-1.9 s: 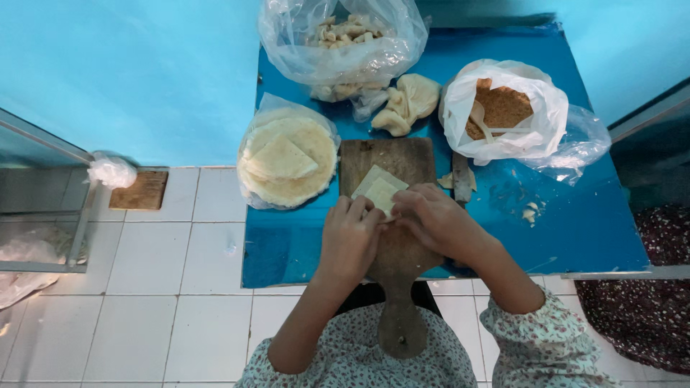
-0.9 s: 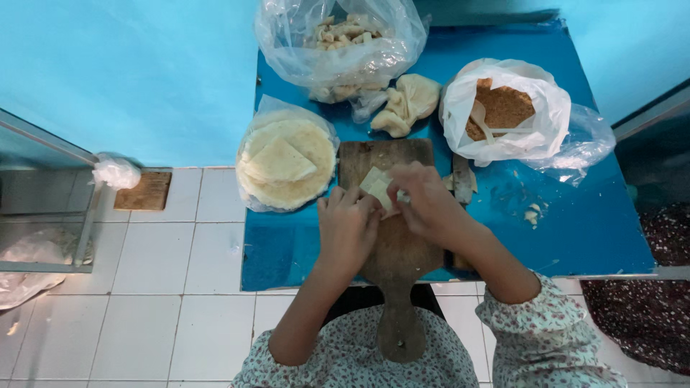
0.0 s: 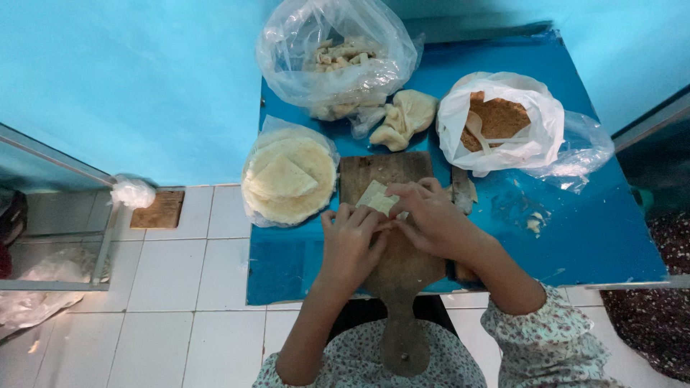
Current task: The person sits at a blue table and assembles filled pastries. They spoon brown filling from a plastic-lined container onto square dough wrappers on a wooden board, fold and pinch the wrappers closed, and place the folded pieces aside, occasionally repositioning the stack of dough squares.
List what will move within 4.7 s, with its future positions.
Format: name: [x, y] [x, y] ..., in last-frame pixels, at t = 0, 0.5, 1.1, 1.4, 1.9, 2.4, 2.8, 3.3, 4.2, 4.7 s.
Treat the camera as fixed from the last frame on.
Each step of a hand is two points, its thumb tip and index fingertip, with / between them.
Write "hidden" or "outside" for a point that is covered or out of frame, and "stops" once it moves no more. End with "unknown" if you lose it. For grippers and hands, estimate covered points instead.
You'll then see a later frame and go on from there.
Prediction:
small rolled pastry wrapper: [389, 219] [390, 220] [388, 223] [384, 219] [381, 216] [388, 221] [384, 224] [386, 222] [395, 217] [399, 201]
left hand: [386, 235]/[383, 221] [384, 232]/[383, 225] [381, 229]/[379, 225] [380, 227]/[378, 221] [373, 235]/[378, 219] [377, 249]/[386, 223] [382, 248]/[390, 222] [393, 246]/[390, 229] [399, 244]/[396, 230] [388, 230]/[384, 205]
right hand: [398, 223]/[393, 211] [397, 225]/[390, 198] [397, 221]/[390, 194] [395, 220]/[384, 205] [409, 231]/[393, 216] [421, 235]/[398, 212] [423, 235]/[398, 209] [424, 234]/[399, 207] [402, 206]/[389, 180] [417, 202]/[412, 153]

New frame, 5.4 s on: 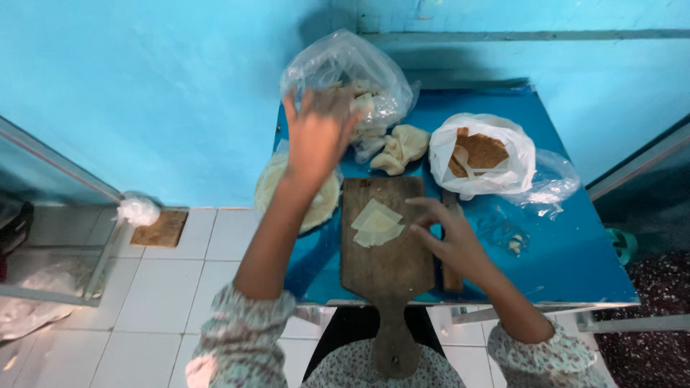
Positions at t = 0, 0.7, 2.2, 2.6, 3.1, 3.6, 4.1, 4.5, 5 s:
triangular dough wrapper: [378, 228] [381, 230] [384, 257] [384, 257] [384, 257] [390, 257] [387, 257] [392, 254] [395, 253]
white plastic spoon: [464, 161] [464, 161] [475, 147] [475, 153] [461, 212] [407, 246] [411, 255] [482, 169] [482, 169]
left hand: [359, 115]/[348, 92] [368, 250]/[361, 240] [368, 279]/[354, 257] [366, 273]/[358, 267] [367, 272]/[359, 253] [371, 272]/[361, 253] [370, 273]/[361, 253] [380, 266]/[375, 244] [393, 267]/[392, 250]
right hand: [413, 232]/[411, 201] [400, 232]/[397, 205] [474, 160]/[477, 137] [504, 154]/[510, 135] [507, 207]/[510, 188] [445, 249]/[447, 230] [450, 266]/[446, 261] [507, 193]/[527, 167] [415, 260]/[418, 233]

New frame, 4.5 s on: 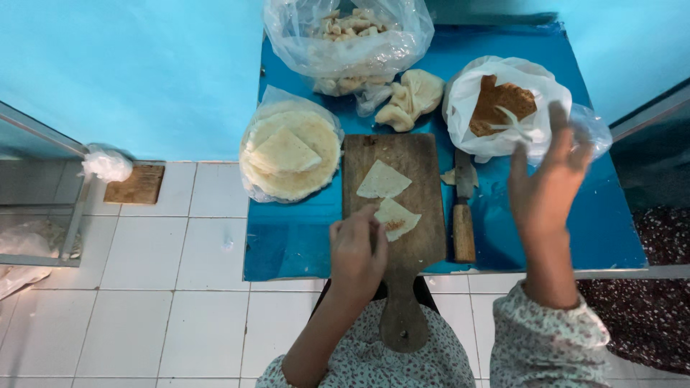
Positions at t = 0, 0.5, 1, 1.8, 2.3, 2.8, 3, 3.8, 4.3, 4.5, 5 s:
left hand: [381, 229]/[377, 208] [395, 231]/[395, 214] [397, 232]/[398, 212] [399, 237]/[399, 217] [400, 242]/[398, 227] [387, 242]/[395, 228] [386, 234]/[394, 221] [382, 231]/[388, 223] [381, 215]/[382, 212] [380, 215]/[383, 208] [380, 225]/[385, 214]
right hand: [522, 153]/[552, 125] [417, 223]/[422, 195] [424, 218]/[440, 180] [412, 236]/[434, 208] [419, 241]/[436, 208] [410, 236]/[423, 186] [408, 234]/[414, 192] [405, 227]/[397, 192] [397, 214]/[398, 164] [406, 217]/[393, 193] [399, 225]/[399, 199]

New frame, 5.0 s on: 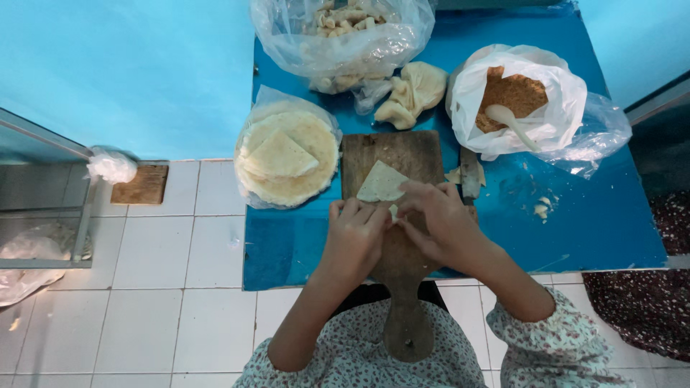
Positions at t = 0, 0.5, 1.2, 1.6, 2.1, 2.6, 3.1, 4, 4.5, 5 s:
triangular dough wrapper: [382, 183] [382, 183] [382, 183] [382, 183] [382, 183] [382, 183] [388, 178] [388, 176] [389, 175] [395, 174]
white plastic spoon: [509, 123] [509, 123] [509, 123] [492, 120] [489, 97] [505, 110] [421, 165] [400, 171] [466, 136] [499, 112]
left hand: [385, 225]/[389, 213] [387, 221]/[396, 202] [366, 194]/[370, 174] outside [368, 191]/[359, 161] [371, 193]/[361, 181] [374, 188]/[364, 178] [372, 185]/[365, 167] [369, 183]/[363, 165] [383, 184]/[383, 165]
right hand: [404, 224]/[403, 198] [414, 187]/[434, 150] [506, 124]/[534, 96] [491, 133]/[507, 100] [488, 107]/[496, 85] [524, 106]/[560, 91] [450, 155]/[470, 137] [431, 175]/[442, 165] [503, 144]/[521, 145] [414, 178]/[423, 153]

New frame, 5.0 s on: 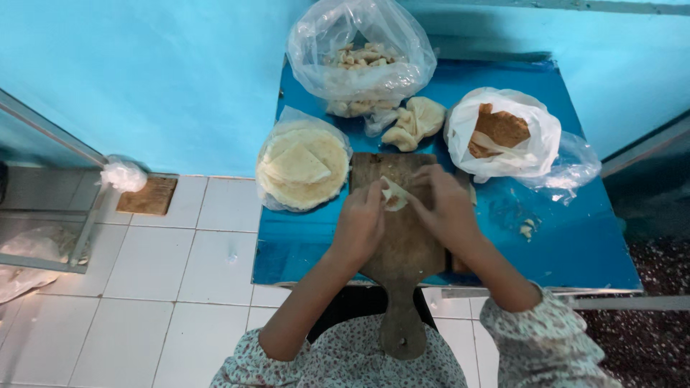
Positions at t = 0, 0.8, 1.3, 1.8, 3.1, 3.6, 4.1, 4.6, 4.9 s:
left hand: [382, 204]/[384, 186] [381, 204]/[380, 187] [381, 211]/[383, 193] [380, 213]/[386, 192] [383, 223]/[382, 208] [382, 213]/[384, 207] [382, 209]/[383, 203] stops
right hand: [411, 200]/[420, 178] [401, 195]/[418, 167] [395, 207]/[405, 179] [395, 206]/[404, 179] [397, 210]/[403, 181] [398, 215]/[401, 183] [395, 206]/[402, 173] [400, 204]/[400, 177] [397, 213]/[394, 185]

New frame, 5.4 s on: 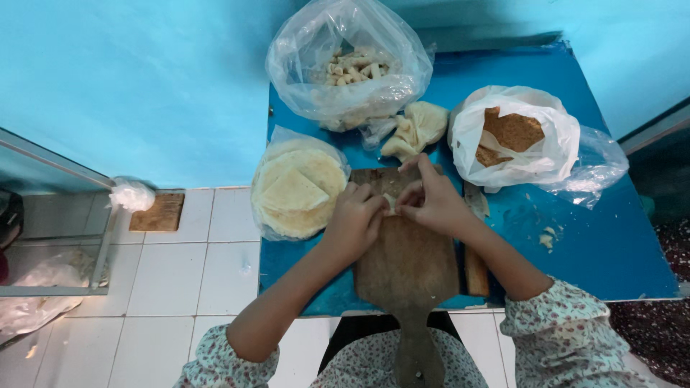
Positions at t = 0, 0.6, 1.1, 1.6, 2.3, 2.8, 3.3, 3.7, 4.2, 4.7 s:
triangular dough wrapper: [389, 204] [388, 197] [381, 197] [367, 185] [376, 73] hidden hidden hidden hidden hidden
stack of cut dough wrappers: [295, 191] [295, 191] [295, 191] [295, 191] [304, 193] [310, 195] [297, 162] [402, 176] [318, 154] [324, 177]
pale wedge of dough wrappers: hidden hidden hidden hidden hidden hidden hidden [393, 186] [414, 207] [406, 240]
left hand: [383, 214]/[384, 210] [379, 208]/[384, 200] [381, 224]/[382, 205] [368, 201]/[361, 167] [364, 88]/[364, 73] [320, 200]/[316, 168] [299, 131]/[296, 132] [397, 165]/[394, 165] [309, 143]/[315, 143] [331, 170]/[333, 158]
right hand: [400, 210]/[403, 172] [402, 213]/[396, 191] [391, 202]/[390, 170] [397, 182]/[416, 151] [411, 172]/[434, 139] [420, 172]/[440, 139] [421, 169]/[434, 138] [404, 199]/[424, 150] [419, 201]/[423, 156] [410, 233]/[392, 182]

